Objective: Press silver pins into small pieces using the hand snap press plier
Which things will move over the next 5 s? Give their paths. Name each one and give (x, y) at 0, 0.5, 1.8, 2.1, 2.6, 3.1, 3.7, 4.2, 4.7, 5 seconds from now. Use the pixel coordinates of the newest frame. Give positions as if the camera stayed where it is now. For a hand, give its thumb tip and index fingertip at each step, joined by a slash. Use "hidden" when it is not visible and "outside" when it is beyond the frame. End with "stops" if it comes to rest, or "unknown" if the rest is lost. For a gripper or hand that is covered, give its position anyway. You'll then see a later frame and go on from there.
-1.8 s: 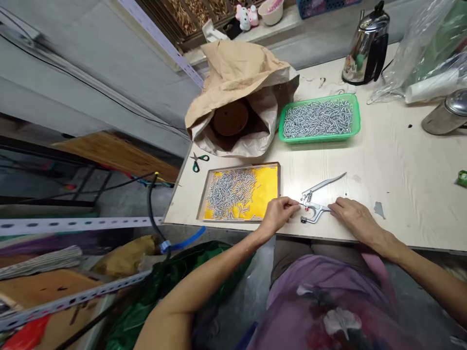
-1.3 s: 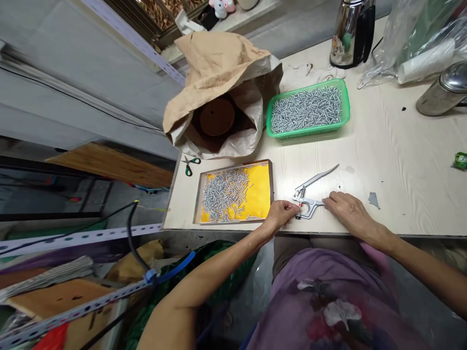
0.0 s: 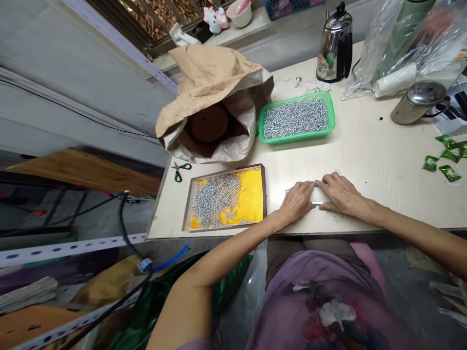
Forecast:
silver snap press plier: (312, 197) (315, 193) (293, 197) (293, 197) (297, 195) (300, 196) (300, 197) (300, 197) (305, 194) (314, 195)
left hand: (313, 204)/(316, 186) (315, 194)/(314, 194) (242, 190)/(247, 192) (243, 193)/(248, 195) (290, 201)/(289, 207) (291, 204)/(286, 211) (295, 208)/(287, 213) (294, 208)/(288, 212) (301, 201)/(298, 194) (312, 202)/(315, 185)
right hand: (319, 203)/(316, 187) (319, 192)/(321, 193) (272, 130)/(271, 135) (280, 137)/(278, 133) (322, 198)/(322, 205) (329, 198)/(324, 207) (317, 203)/(310, 179) (314, 202)/(303, 177) (316, 200)/(308, 181) (318, 203)/(315, 187)

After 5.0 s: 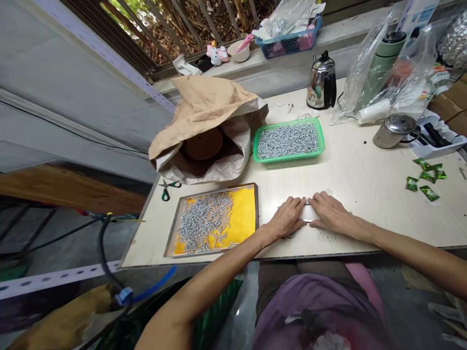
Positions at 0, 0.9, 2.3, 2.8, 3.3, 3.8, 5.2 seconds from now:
silver snap press plier: (307, 214) (288, 220) (282, 225) (289, 224) (291, 224) (291, 224) (288, 219)
left hand: (306, 221)/(308, 204) (325, 246)/(324, 227) (228, 206)/(231, 209) (284, 229)/(281, 235) (285, 234)/(278, 242) (286, 236)/(280, 241) (306, 226)/(309, 214)
right hand: (311, 222)/(308, 206) (308, 192)/(309, 195) (295, 215)/(293, 217) (309, 226)/(310, 232) (310, 226)/(310, 233) (306, 228)/(298, 200) (305, 219)/(304, 206)

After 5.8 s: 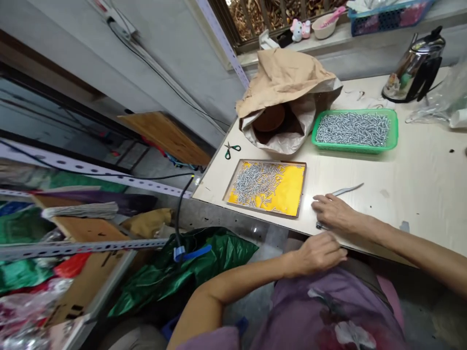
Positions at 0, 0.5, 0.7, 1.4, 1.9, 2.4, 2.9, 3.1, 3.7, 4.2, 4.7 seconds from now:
silver snap press plier: (339, 197) (328, 209) (328, 209) (335, 210) (338, 211) (336, 211) (346, 210) (351, 212) (350, 211) (334, 212) (335, 212)
left hand: (340, 253)/(345, 246) (277, 181)/(276, 187) (277, 182)/(277, 186) (322, 218)/(321, 221) (324, 221)/(321, 225) (328, 220)/(321, 224) (342, 222)/(342, 209) (345, 218)/(350, 203) (342, 211)/(344, 201) (322, 218)/(316, 223) unknown
right hand: (318, 218)/(322, 221) (329, 135)/(324, 135) (335, 136)/(331, 128) (354, 216)/(351, 223) (349, 220)/(348, 213) (352, 220)/(348, 193) (355, 216)/(354, 208) (354, 217)/(353, 205) (352, 223)/(354, 200) (350, 221)/(340, 212) (354, 215)/(345, 217)

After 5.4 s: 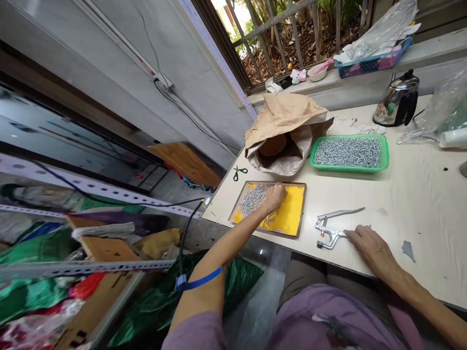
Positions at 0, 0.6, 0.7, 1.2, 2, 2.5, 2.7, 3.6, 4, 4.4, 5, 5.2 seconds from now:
silver snap press plier: (332, 229) (331, 230) (332, 231) (334, 232) (335, 233) (336, 234) (334, 235) (336, 238) (343, 236) (351, 239) (354, 239) (338, 237)
small silver pin: hidden (323, 233) (323, 235) (324, 238) (326, 241) (326, 243) (326, 244) (326, 248) hidden hidden hidden hidden
left hand: (284, 191)/(283, 193) (322, 233)/(321, 236) (323, 235)/(323, 239) (324, 239)/(319, 244) (327, 244)/(321, 247) (326, 245)/(323, 249) (326, 247)/(324, 250) (330, 250)/(324, 254) (341, 246)/(341, 235) (350, 247)/(354, 225) (354, 246)/(355, 232) (333, 221)/(333, 207)
right hand: (359, 236)/(345, 233) (356, 236)/(347, 235) (356, 236)/(347, 236) (359, 236)/(351, 238) (358, 236)/(353, 240) (353, 226)/(346, 227) (350, 209)/(346, 214) (350, 245)/(348, 222) (352, 245)/(352, 229) (359, 248)/(360, 229) (360, 243)/(357, 231) (362, 248)/(355, 231)

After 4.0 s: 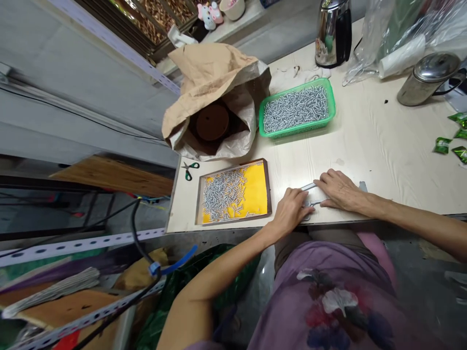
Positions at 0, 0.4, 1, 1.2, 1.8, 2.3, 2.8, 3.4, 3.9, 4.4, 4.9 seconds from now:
silver snap press plier: (310, 196) (318, 196) (320, 195) (305, 200) (303, 199) (303, 201) (300, 195) (302, 193) stops
left hand: (309, 206)/(308, 196) (318, 204)/(318, 183) (321, 201)/(320, 188) (297, 187)/(295, 173) (241, 181)/(246, 182) (287, 207)/(285, 212) (295, 207)/(292, 213) (273, 150)/(276, 155) (240, 167)/(245, 169) (246, 167)/(248, 168) (252, 172)/(256, 173)
right hand: (320, 201)/(317, 187) (326, 202)/(324, 185) (326, 197)/(321, 188) (327, 201)/(319, 188) (323, 199)/(314, 199) (317, 201)/(315, 198) (314, 194)/(312, 196) (316, 190)/(314, 194) stops

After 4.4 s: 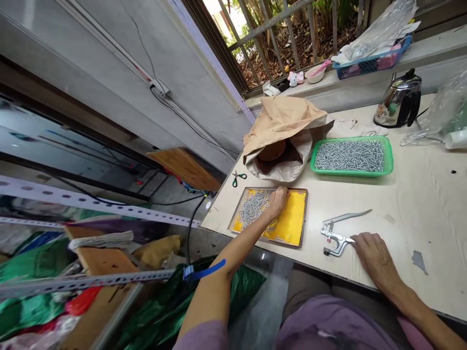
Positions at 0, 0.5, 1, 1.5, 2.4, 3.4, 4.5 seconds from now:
silver snap press plier: (338, 236) (336, 233) (337, 234) (337, 234) (337, 239) (338, 249) (358, 255)
small silver pin: hidden hidden (328, 241) (328, 242) (327, 247) (329, 259) hidden
left hand: (287, 192)/(287, 194) (293, 200)/(296, 201) (327, 241)/(325, 245) (326, 242)/(324, 249) (328, 249)/(325, 254) (329, 262)/(326, 267) (350, 260)/(360, 240)
right hand: (355, 241)/(349, 240) (354, 240)/(350, 240) (354, 240)/(350, 241) (355, 241)/(351, 243) (355, 213)/(350, 218) (350, 259)/(347, 226) (362, 264)/(359, 239)

